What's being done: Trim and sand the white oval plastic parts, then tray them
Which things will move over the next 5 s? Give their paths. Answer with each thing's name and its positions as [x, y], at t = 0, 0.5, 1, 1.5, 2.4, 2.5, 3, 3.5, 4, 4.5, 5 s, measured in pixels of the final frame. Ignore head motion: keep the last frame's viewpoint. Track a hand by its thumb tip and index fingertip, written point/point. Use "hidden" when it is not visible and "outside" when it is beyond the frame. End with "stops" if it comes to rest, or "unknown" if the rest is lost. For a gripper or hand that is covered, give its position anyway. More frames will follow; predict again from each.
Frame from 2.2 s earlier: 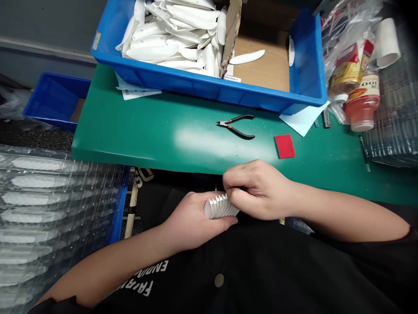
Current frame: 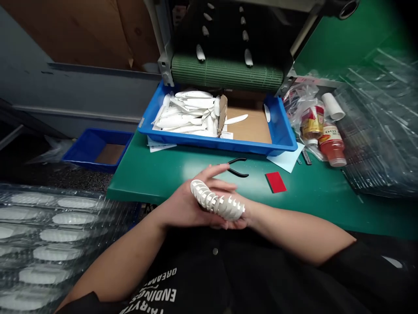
stack of white oval plastic parts: [217, 201] [212, 184] [190, 166] [200, 169] [206, 173] [205, 172] [203, 169] stops
black-handled side cutters: [234, 168] [234, 168] [227, 164] [232, 166] [223, 175] [223, 175] [226, 168] [223, 171] stops
left hand: [229, 231]/[235, 174] [228, 208]/[230, 191] [200, 167]/[199, 164] [213, 171]/[207, 168] [220, 177]/[214, 173] [219, 176]/[213, 174] [218, 173]/[212, 167] [222, 173]/[213, 166] [218, 174]/[211, 169] [220, 175]/[210, 165] [221, 173]/[213, 168]
right hand: [196, 193]/[195, 204] [205, 184]/[206, 197] [235, 175]/[231, 160] [238, 169]/[241, 167] [228, 175]/[223, 169] [227, 175]/[222, 170] [230, 169]/[224, 163] [227, 172]/[220, 164] stops

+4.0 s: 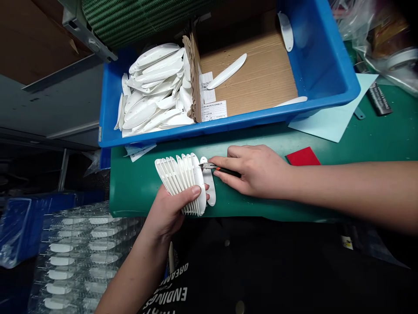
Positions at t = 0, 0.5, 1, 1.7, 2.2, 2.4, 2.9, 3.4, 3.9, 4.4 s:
left hand: [203, 187]/[200, 171] [206, 187]/[198, 166] [207, 185]/[202, 170] [201, 182]/[196, 168] [204, 182]/[200, 175] [205, 183]/[201, 175] [200, 179]/[196, 165] [205, 176]/[199, 167] stops
right hand: [217, 175]/[209, 163] [219, 177]/[209, 162] [218, 176]/[210, 163] [219, 172]/[210, 157] [216, 176]/[207, 161] [216, 177]/[209, 162] [218, 168]/[209, 154] [218, 172]/[209, 158] stops

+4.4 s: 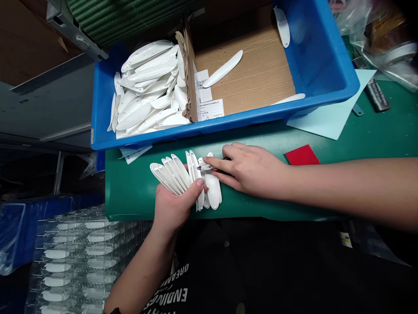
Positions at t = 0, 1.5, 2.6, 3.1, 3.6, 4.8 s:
left hand: [203, 179]/[194, 166] [201, 178]/[192, 167] [199, 177]/[194, 181] [202, 178]/[196, 186] [203, 180]/[196, 182] [201, 177]/[192, 177]
right hand: [212, 176]/[206, 161] [210, 177]/[201, 160] [209, 178]/[197, 161] [208, 180]/[199, 162] [208, 181]/[201, 164] [208, 180]/[199, 161]

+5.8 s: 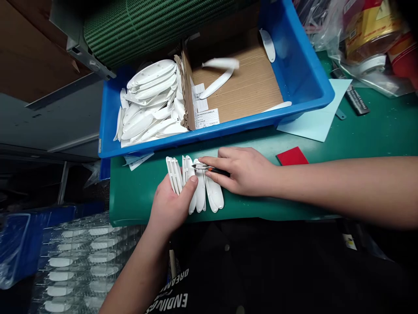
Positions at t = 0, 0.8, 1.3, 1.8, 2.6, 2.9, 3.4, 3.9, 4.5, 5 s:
stack of white oval plastic parts: [180, 175] [179, 178] [180, 176] [168, 173] [177, 175] [177, 175] [183, 171] stops
left hand: [196, 176]/[191, 174] [197, 182]/[192, 170] [197, 181]/[198, 180] [192, 173]/[182, 165] [195, 179]/[186, 178] [194, 179]/[187, 177] [190, 175]/[191, 172] [191, 172]/[184, 177] [190, 176]/[184, 174] [190, 177]/[184, 173]

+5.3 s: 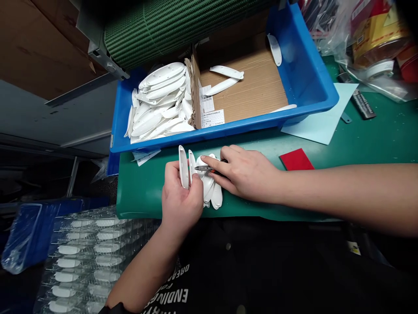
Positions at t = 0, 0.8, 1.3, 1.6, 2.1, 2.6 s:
stack of white oval plastic parts: [187, 167] [187, 167] [179, 163] [181, 171] [192, 171] [189, 171]
black-handled side cutters: [212, 168] [217, 157] [217, 160] [214, 166] [211, 173] [214, 157]
left hand: [195, 173]/[190, 168] [193, 172]/[194, 170] [183, 170]/[187, 166] [191, 173]/[188, 169] [197, 179]/[196, 172] [192, 176]/[191, 167]
right hand: [210, 176]/[203, 158] [215, 164]/[207, 148] [215, 167]/[207, 151] [213, 174]/[203, 157] [210, 181]/[201, 162] [213, 167]/[205, 151]

